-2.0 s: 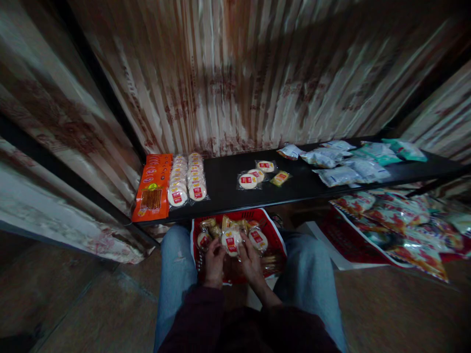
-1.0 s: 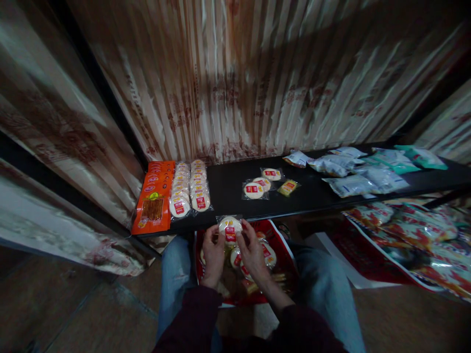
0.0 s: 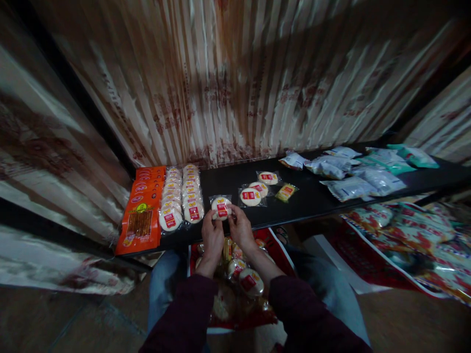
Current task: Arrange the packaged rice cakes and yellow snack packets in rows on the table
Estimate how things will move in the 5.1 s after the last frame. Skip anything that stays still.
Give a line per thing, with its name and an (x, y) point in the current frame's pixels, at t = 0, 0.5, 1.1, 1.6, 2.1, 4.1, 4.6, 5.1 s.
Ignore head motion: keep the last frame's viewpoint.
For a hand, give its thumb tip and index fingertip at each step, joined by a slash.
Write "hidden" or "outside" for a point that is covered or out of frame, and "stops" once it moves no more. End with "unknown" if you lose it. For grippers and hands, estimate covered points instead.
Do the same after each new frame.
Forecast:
round white wrapped rice cake with red label: (222, 208) (219, 197) (218, 186) (215, 176) (212, 170) (207, 171) stops
left hand: (217, 217)/(216, 211) (219, 207)/(221, 202) (217, 193)/(221, 190) (215, 181)/(218, 180) (212, 174)/(214, 175) unknown
right hand: (230, 215)/(226, 207) (229, 207)/(224, 198) (225, 195)/(222, 187) (222, 185)/(220, 178) (217, 177)/(216, 172) (213, 176)/(209, 171) (218, 180)/(214, 173) (221, 200)/(216, 196)

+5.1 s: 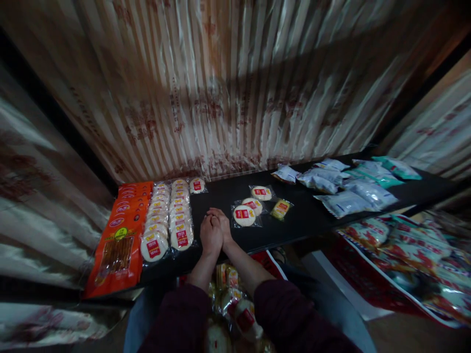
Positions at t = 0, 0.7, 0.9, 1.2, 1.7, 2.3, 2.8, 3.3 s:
round white wrapped rice cake with red label: hidden hidden hidden (233, 300) (229, 305) (232, 310) (233, 315) (236, 309)
left hand: (211, 219)/(217, 217) (231, 307)/(231, 286) (237, 325)/(234, 301) (237, 329)/(235, 306) (227, 323)/(225, 310) (230, 323)/(224, 308) (228, 319)/(226, 315) (227, 318)/(224, 304)
right hand: (212, 219)/(206, 216) (233, 302)/(222, 284) (250, 309)/(244, 284) (249, 305)/(244, 287) (246, 307)/(238, 292) (243, 299)/(236, 290) (243, 299)/(238, 291) (246, 296)/(242, 290)

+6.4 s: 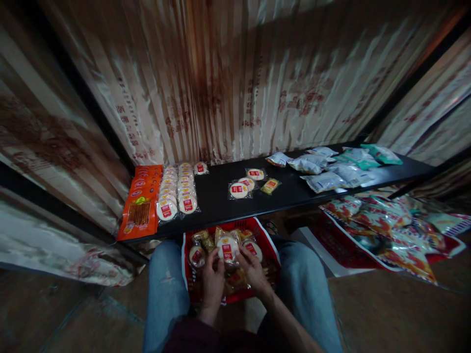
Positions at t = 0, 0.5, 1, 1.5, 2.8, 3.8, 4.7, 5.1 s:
round white wrapped rice cake with red label: (227, 250) (227, 247) (224, 236) (221, 222) (212, 190) (209, 179) (204, 172) (203, 171)
left hand: (220, 260)/(219, 250) (218, 257)/(216, 249) (217, 248)/(214, 239) (211, 234)/(213, 224) (209, 203)/(209, 194) (209, 185)/(210, 182) (208, 179)/(208, 177) (207, 177)/(209, 175)
right hand: (236, 250)/(231, 247) (236, 247)/(232, 240) (233, 239)/(232, 231) (229, 225)/(227, 219) (219, 196)/(220, 190) (215, 184)/(216, 178) (210, 177)/(211, 172) (210, 177)/(210, 172)

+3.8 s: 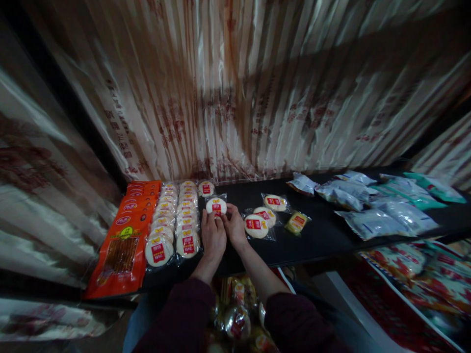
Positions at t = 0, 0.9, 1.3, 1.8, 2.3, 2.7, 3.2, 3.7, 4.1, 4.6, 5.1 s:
round white wrapped rice cake with red label: (216, 208) (210, 196) (208, 194) stops
left hand: (216, 218)/(216, 212) (214, 208)/(214, 203) (213, 204)/(216, 199) (212, 204)/(214, 199) (211, 202)/(213, 198) (211, 203)/(211, 200) (213, 207)/(216, 203) (219, 226)/(224, 224) (223, 265)/(231, 261) (235, 349)/(234, 326) outside/(215, 348)
right hand: (223, 214)/(224, 206) (217, 202)/(218, 195) (216, 202)/(217, 195) (215, 201)/(215, 195) (216, 201)/(214, 192) (216, 201)/(214, 192) (218, 204)/(218, 193) (223, 224)/(216, 218) (226, 261)/(217, 255) (250, 339)/(236, 322) outside/(233, 342)

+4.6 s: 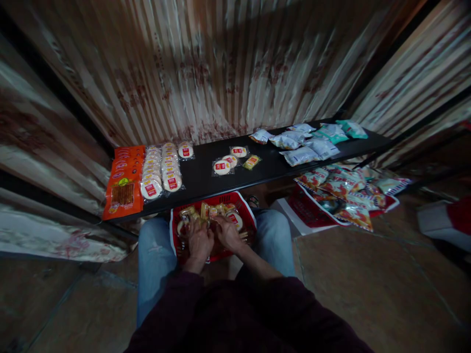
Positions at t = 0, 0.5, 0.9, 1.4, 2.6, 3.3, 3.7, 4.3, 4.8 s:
round white wrapped rice cake with red label: hidden (199, 245) (206, 233) (202, 230) (197, 230) (202, 230) (204, 227) (204, 227) (200, 226)
left hand: (209, 230)/(209, 223) (209, 254)/(199, 237) (208, 242)/(202, 230) (203, 230)/(201, 225) (198, 230)/(193, 224) (193, 227)/(198, 226) (200, 232)/(193, 222) (205, 235)/(203, 228) (200, 232)/(200, 229)
right hand: (218, 226)/(210, 221) (213, 237)/(210, 233) (207, 234)/(206, 225) (211, 229)/(204, 228) (210, 232)/(209, 224) (212, 229)/(210, 227) (213, 227)/(215, 228) (216, 222)/(213, 224) (214, 228)/(211, 224)

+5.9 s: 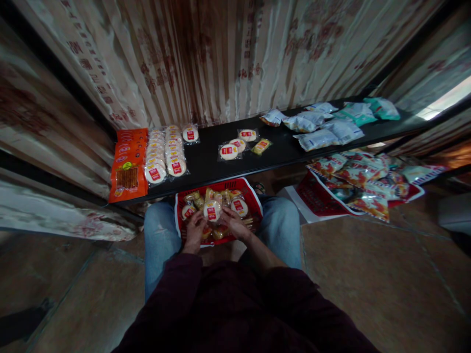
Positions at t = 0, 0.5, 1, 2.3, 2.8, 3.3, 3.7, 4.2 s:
round white wrapped rice cake with red label: (212, 211) (211, 211) (211, 197) (200, 158) (199, 149) (198, 143) (195, 140) (193, 138)
left hand: (208, 218)/(203, 212) (207, 216)/(204, 213) (202, 205)/(201, 198) (193, 169)/(193, 160) (198, 163)/(197, 153) (200, 159)/(199, 147) (200, 157)/(200, 146) (201, 153)/(199, 145)
right hand: (220, 212)/(215, 209) (218, 212)/(213, 207) (220, 197)/(217, 190) (209, 165)/(209, 156) (207, 156)/(208, 145) (206, 149)/(206, 139) (203, 146)/(203, 136) (202, 144)/(200, 135)

